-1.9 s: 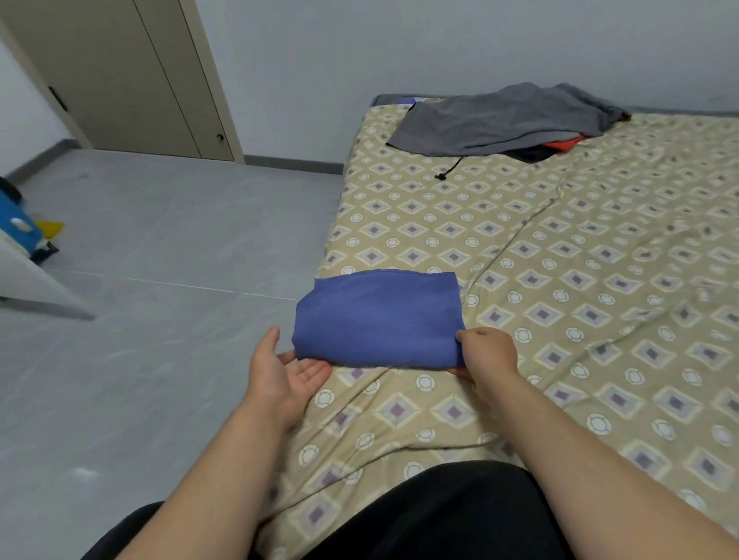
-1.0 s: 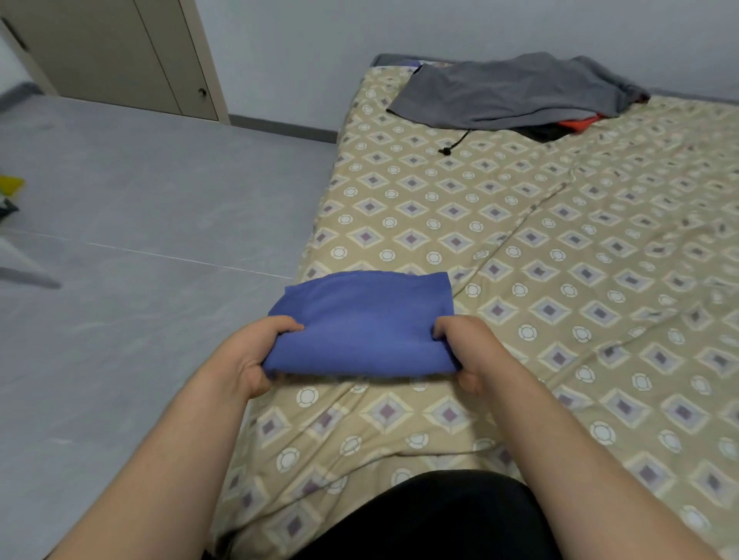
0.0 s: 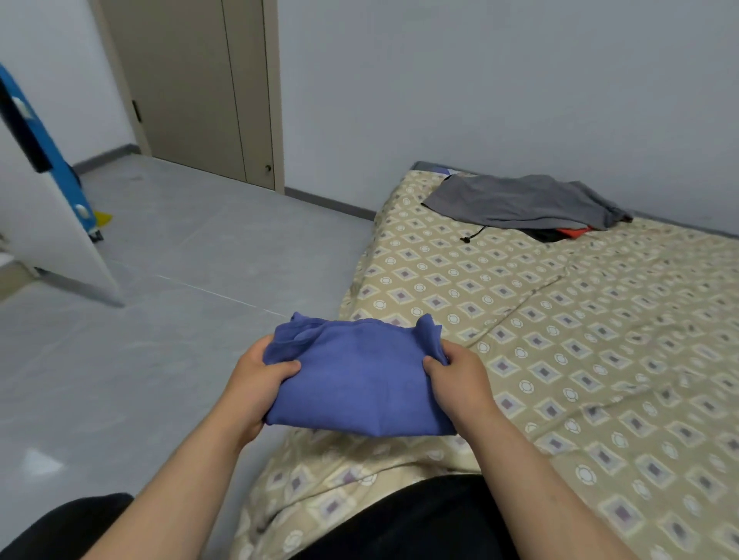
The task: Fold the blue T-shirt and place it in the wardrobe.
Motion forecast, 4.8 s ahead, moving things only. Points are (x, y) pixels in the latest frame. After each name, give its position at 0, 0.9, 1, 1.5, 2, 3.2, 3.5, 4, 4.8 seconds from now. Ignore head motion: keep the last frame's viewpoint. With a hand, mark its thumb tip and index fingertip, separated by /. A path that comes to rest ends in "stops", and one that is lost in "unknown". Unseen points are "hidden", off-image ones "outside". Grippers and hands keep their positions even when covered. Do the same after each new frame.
blue T-shirt: (360, 379) outside outside outside outside hidden hidden hidden hidden
left hand: (298, 368)/(303, 338) (113, 540)/(106, 502) (74, 547)/(65, 508) outside outside unknown
right hand: (432, 362)/(429, 370) (296, 426)/(278, 446) (236, 438)/(220, 469) (81, 427)/(65, 440) (36, 384)/(16, 391) unknown

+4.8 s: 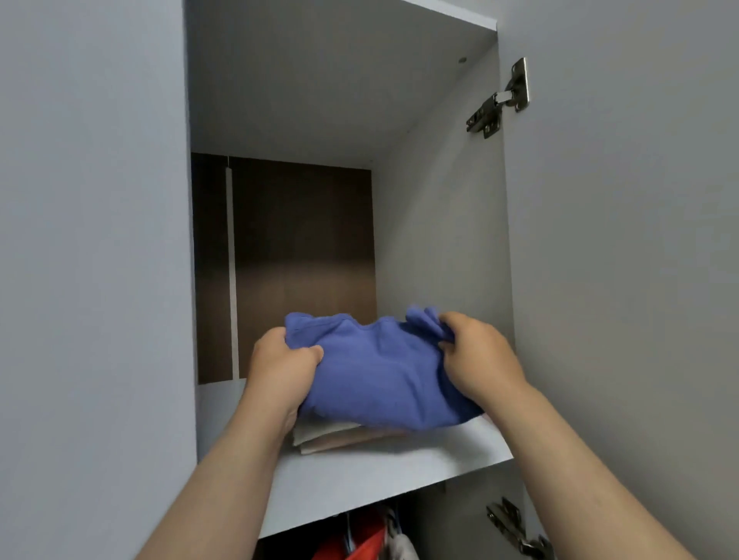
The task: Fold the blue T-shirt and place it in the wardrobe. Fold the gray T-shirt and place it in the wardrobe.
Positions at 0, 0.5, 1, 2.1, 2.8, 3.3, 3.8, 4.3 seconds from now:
blue T-shirt: (381, 372) (366, 377) (372, 376) (360, 380) (562, 462) hidden hidden hidden
left hand: (314, 356)/(321, 335) (308, 373)/(309, 372) (353, 361)/(347, 333) (371, 381)/(345, 375) outside unknown
right hand: (451, 342)/(440, 336) (425, 370)/(418, 359) (385, 350)/(384, 357) (466, 433)/(464, 400) unknown

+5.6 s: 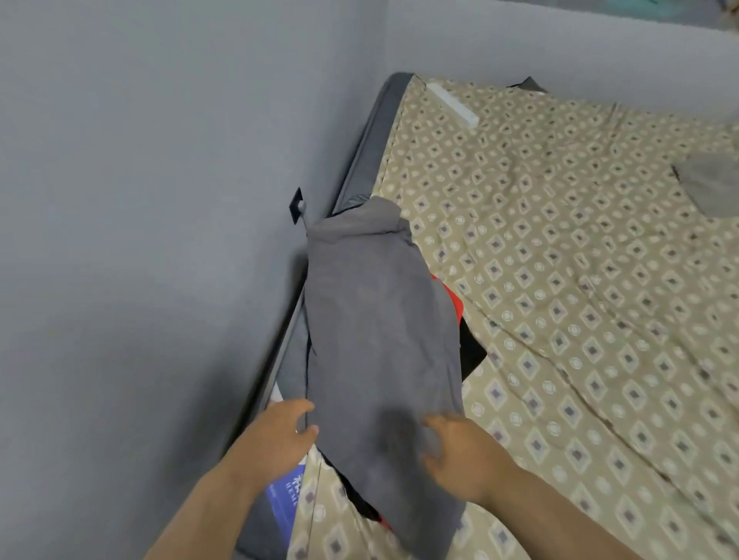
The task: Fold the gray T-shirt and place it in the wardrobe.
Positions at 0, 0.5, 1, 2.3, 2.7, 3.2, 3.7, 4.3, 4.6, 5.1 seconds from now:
gray printed T-shirt: (382, 352) (382, 340) (384, 336) outside outside outside outside outside outside outside
left hand: (315, 422)/(314, 402) (323, 409)/(317, 404) (351, 386)/(350, 381) outside unknown
right hand: (418, 449)/(419, 419) (353, 503)/(372, 445) (395, 461)/(389, 458) unknown

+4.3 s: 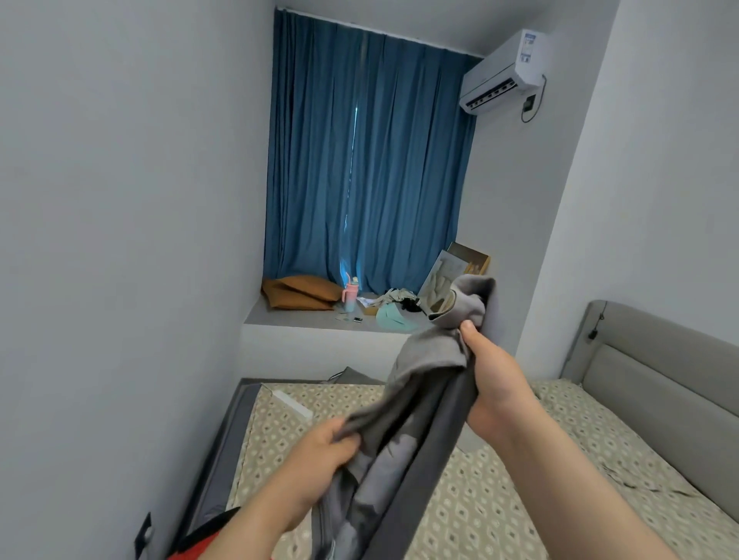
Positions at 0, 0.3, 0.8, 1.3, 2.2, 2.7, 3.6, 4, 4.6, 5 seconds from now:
gray printed T-shirt: (395, 456) (372, 488) (356, 501) (468, 506) outside outside outside outside outside outside
left hand: (356, 442)/(371, 434) (360, 383)/(380, 380) (360, 418)/(348, 376) (393, 503)/(397, 511) (633, 473)/(686, 491) outside (716, 431)/(700, 449) outside outside outside
right hand: (456, 319)/(438, 324) (442, 394)/(450, 382) (394, 395)/(392, 407) (525, 387)/(519, 387) outside unknown

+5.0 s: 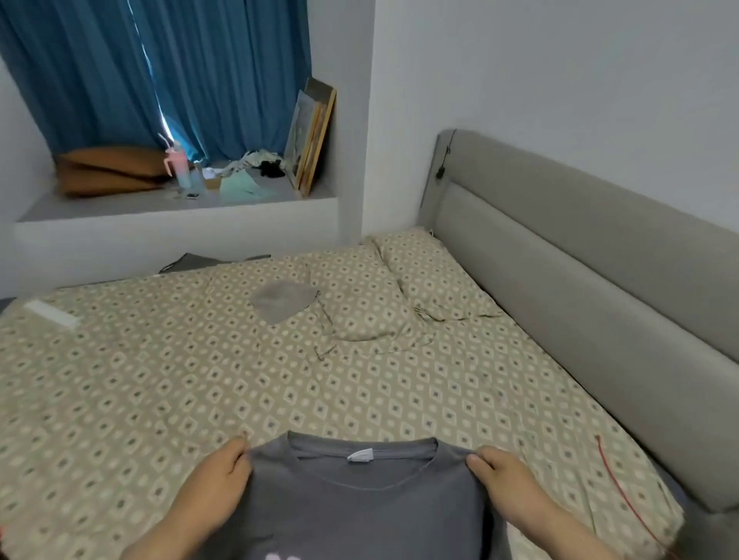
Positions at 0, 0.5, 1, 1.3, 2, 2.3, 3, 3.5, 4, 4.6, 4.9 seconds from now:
gray printed T-shirt: (361, 525) (358, 493) (350, 469) (348, 459) (352, 453) (375, 438) (378, 430) (374, 437) (374, 440) (375, 444) (366, 455)
left hand: (243, 459)/(240, 474) (280, 445)/(285, 456) (297, 383)/(291, 391) (295, 379)/(291, 384) (414, 404)/(408, 387) (413, 410)/(406, 394) (418, 416)/(405, 398) (418, 415)/(405, 397) (421, 418)/(405, 393) (423, 418)/(407, 394) (427, 428)/(414, 391)
right hand: (469, 460)/(477, 483) (410, 430)/(409, 444) (394, 377)/(401, 386) (394, 378)/(401, 386) (451, 431)/(447, 438) (426, 435)/(426, 436) (457, 435)/(447, 431) (468, 453)/(468, 458) (477, 402)/(476, 410) (460, 436)/(465, 438) (462, 436)/(462, 424)

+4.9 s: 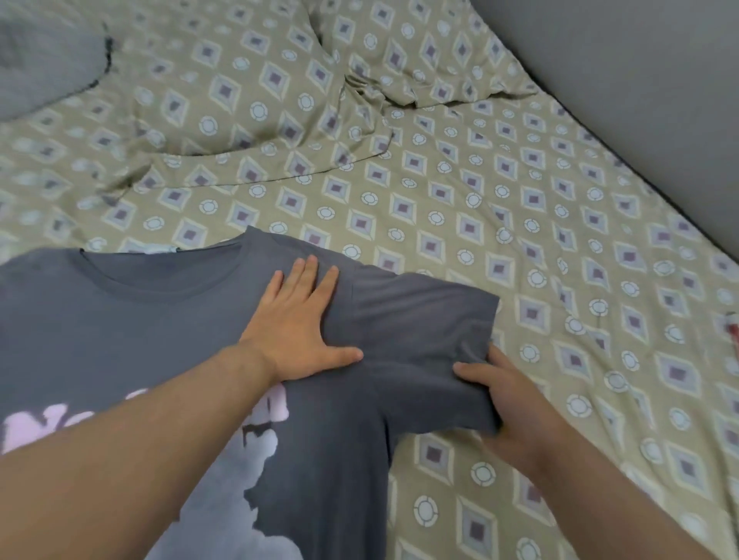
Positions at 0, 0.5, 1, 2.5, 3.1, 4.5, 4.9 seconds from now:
gray printed T-shirt: (173, 450) (120, 496) (133, 490) (86, 419) (38, 450) (5, 465) (27, 460)
left hand: (361, 347)/(333, 261) (180, 488)/(185, 420) outside outside outside outside outside
right hand: (447, 365)/(448, 332) (223, 369)/(244, 311) outside/(17, 382) (20, 442)/(52, 383) (16, 436)/(55, 380) (14, 431)/(58, 378) (10, 432)/(56, 379)

